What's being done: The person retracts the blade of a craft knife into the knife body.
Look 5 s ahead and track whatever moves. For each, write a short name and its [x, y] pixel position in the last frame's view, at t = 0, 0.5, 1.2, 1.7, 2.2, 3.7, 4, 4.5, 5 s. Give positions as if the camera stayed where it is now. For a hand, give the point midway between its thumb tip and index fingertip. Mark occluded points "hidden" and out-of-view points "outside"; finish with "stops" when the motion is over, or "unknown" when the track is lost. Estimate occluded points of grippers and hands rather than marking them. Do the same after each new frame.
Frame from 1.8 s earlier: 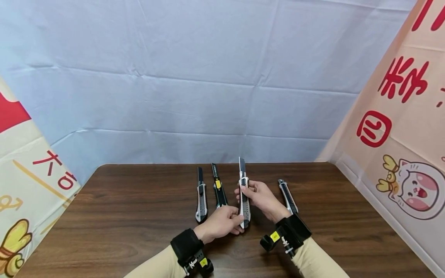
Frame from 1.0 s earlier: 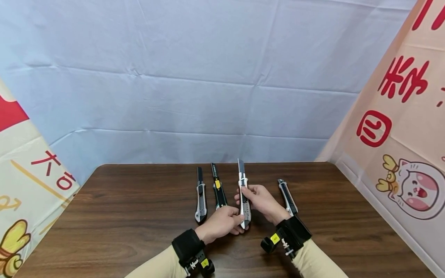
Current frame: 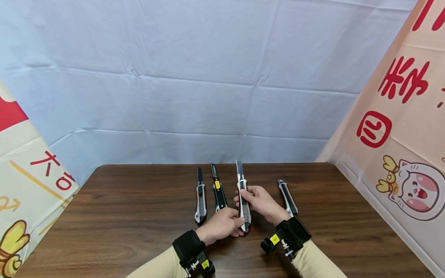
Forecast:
silver craft knife: [244, 203] [244, 203] [243, 202] [243, 201] [244, 199] [242, 198] [242, 198] [242, 198] [244, 194]

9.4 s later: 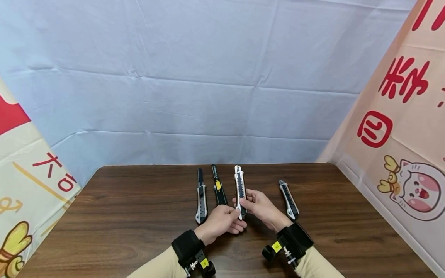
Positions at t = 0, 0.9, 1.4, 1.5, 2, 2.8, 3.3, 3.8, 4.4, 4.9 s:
silver craft knife: [241, 193] [248, 195] [258, 199] [260, 199] [262, 202] [263, 203] [260, 198] stops
left hand: [247, 214] [254, 215] [262, 214] [262, 214] [261, 214] [248, 208] [226, 203] [211, 201] [214, 204] [215, 205]
right hand: [244, 195] [251, 199] [264, 200] [265, 200] [268, 202] [272, 199] [258, 193] [231, 193] [223, 191] [223, 193]

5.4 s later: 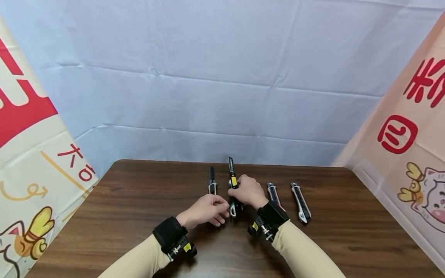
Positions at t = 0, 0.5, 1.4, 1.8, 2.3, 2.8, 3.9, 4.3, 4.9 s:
black craft knife with yellow slider: [235, 192] [240, 195] [243, 197] [243, 200] [243, 201] [242, 201] [244, 203] stops
left hand: [233, 206] [244, 214] [247, 216] [248, 218] [248, 219] stops

